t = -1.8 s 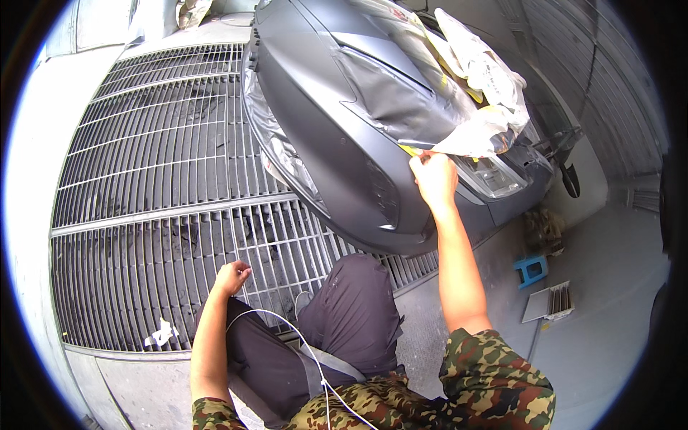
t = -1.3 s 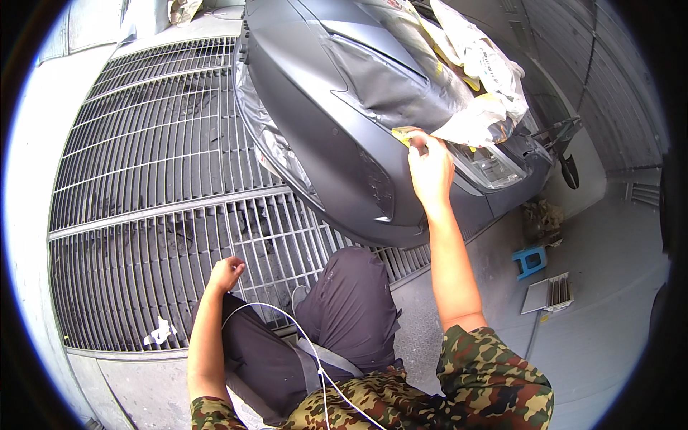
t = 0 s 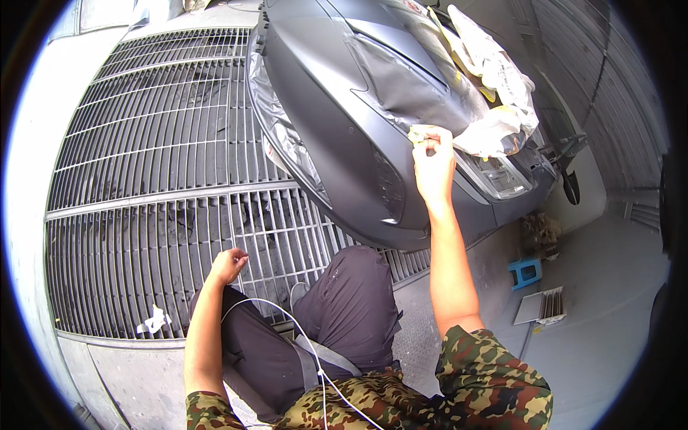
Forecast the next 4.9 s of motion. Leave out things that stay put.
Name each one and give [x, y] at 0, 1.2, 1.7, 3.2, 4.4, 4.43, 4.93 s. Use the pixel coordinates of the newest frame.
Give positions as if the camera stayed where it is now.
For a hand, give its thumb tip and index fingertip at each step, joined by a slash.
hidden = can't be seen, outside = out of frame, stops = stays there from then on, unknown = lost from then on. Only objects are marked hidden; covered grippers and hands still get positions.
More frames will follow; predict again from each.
right hand: [418, 145]/[424, 130] [422, 135]/[419, 133] [419, 144]/[412, 130] [420, 128]/[423, 125] [419, 150]/[423, 138] [420, 149]/[424, 136] [397, 134]/[404, 123]

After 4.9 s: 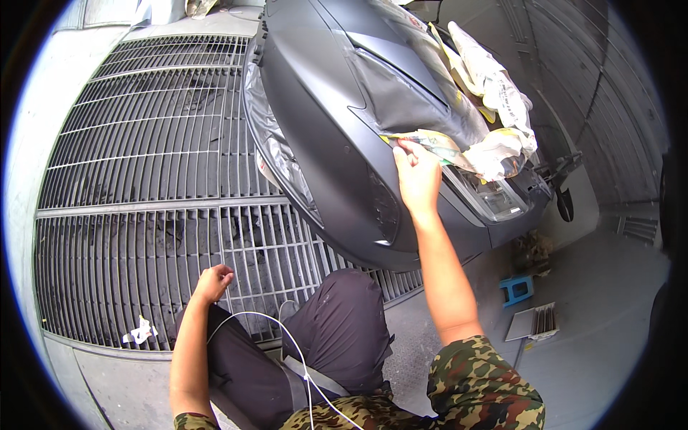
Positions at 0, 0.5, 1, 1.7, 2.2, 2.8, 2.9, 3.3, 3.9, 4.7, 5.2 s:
paint-covered masking newspaper with yellow tape: [415, 119] [414, 118] [420, 114] [418, 108] [414, 106] [406, 102] [406, 103] [405, 102] [403, 98] [405, 97] [403, 107]
right hand: [394, 154]/[401, 142] [384, 141]/[389, 142] [384, 137]/[387, 143] [399, 141]/[401, 126] [391, 143]/[390, 140] [389, 130]/[393, 128] [389, 129]/[394, 128] [390, 126]/[396, 126] [385, 132]/[388, 127] [378, 125]/[380, 117] [384, 136]/[384, 128]

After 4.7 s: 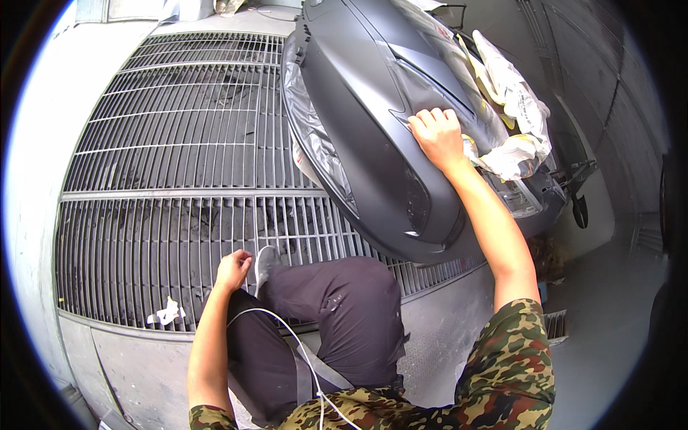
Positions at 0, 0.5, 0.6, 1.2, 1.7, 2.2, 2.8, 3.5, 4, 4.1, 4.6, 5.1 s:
paint-covered masking newspaper with yellow tape: [436, 103] [435, 113] [435, 116] [435, 118] [434, 118] [435, 118] [434, 110] [432, 106] stops
left hand: [251, 260]/[248, 257] [239, 243]/[240, 244] [246, 233]/[247, 233] [248, 194]/[250, 192] [216, 209]/[217, 208] [217, 210]/[219, 209] [219, 208]/[220, 205] [217, 203]/[219, 202] [384, 144]/[389, 134] [404, 141]/[406, 136] [411, 134]/[414, 131] [407, 124]/[396, 100]
right hand: [412, 127]/[415, 120] [418, 137]/[418, 130] [418, 141]/[418, 133] [423, 142]/[420, 132] [422, 142]/[420, 133] [422, 143]/[421, 133] [430, 127]/[430, 121] [431, 124]/[428, 115] [432, 121]/[431, 115] [433, 123]/[431, 115] [436, 124]/[433, 115] [431, 128]/[429, 122]

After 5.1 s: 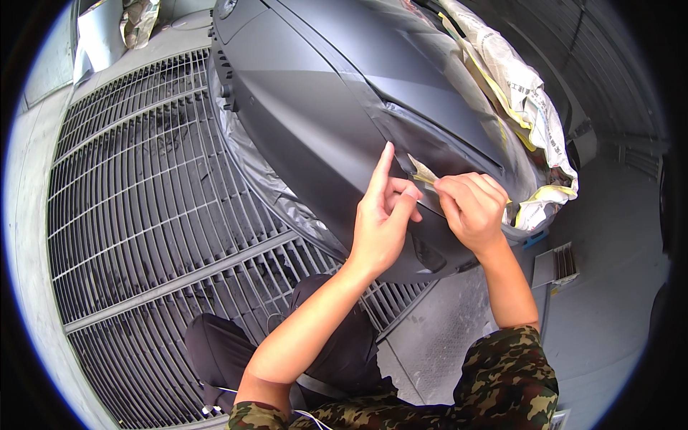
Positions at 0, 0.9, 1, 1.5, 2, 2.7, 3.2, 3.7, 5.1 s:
paint-covered masking newspaper with yellow tape: [434, 155] [441, 156] [440, 156] [445, 153] [449, 152] [451, 154] [452, 152] [447, 155] [451, 180]
left hand: [411, 192]/[384, 146] [433, 191]/[390, 148] [432, 192]/[390, 149] [434, 195]/[393, 147] [451, 211]/[416, 154] [437, 207]/[414, 158] [433, 210]/[423, 177] [434, 208]/[428, 180] [423, 161]/[431, 169]
right hand: [443, 187]/[442, 185] [442, 190]/[442, 186] [443, 190]/[442, 187] [450, 184]/[449, 182] [454, 183]/[454, 181] [460, 183]/[463, 182] [477, 182]/[480, 180] [466, 189]/[471, 186] [496, 216]/[499, 201]

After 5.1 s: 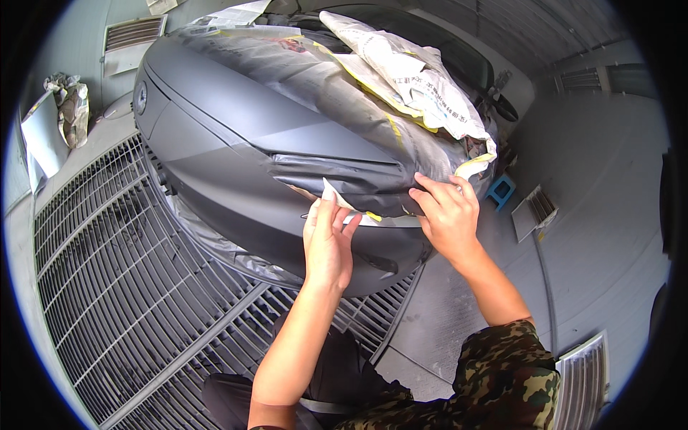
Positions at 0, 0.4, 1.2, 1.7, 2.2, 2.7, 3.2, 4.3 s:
left hand: [323, 190]/[339, 190] [326, 190]/[345, 182] [324, 180]/[336, 177] [327, 174]/[333, 173] [345, 177]/[338, 174] [343, 180]/[340, 176] [343, 183]/[337, 180] [341, 184]/[337, 174]
right hand: [420, 206]/[416, 192] [421, 221]/[417, 213] [424, 229]/[416, 212] [420, 226]/[415, 215] [415, 221]/[413, 215] [420, 221]/[417, 216] [422, 224]/[418, 217] [369, 205]/[371, 176]

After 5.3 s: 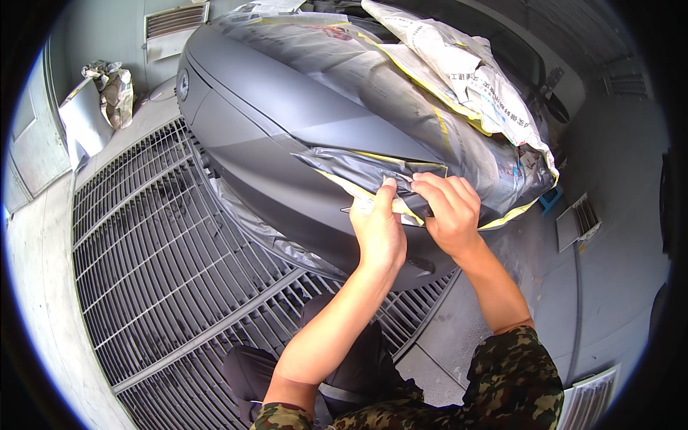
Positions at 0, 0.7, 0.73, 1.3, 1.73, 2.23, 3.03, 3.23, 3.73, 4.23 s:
left hand: [390, 181]/[382, 175] [396, 186]/[391, 175] [396, 186]/[391, 173] [397, 196]/[379, 174] [368, 213]/[343, 199] [356, 224]/[358, 217] [356, 207]/[355, 189] [364, 206]/[357, 188] [342, 177]/[341, 177] [351, 157]/[359, 159]
right hand: [425, 198]/[419, 183] [404, 217]/[399, 173] [402, 215]/[399, 171] [416, 197]/[404, 167] [408, 208]/[398, 178] [386, 234]/[385, 215] [383, 227]/[386, 216] [380, 214]/[382, 198] [375, 213]/[374, 207] [376, 214]/[380, 196]

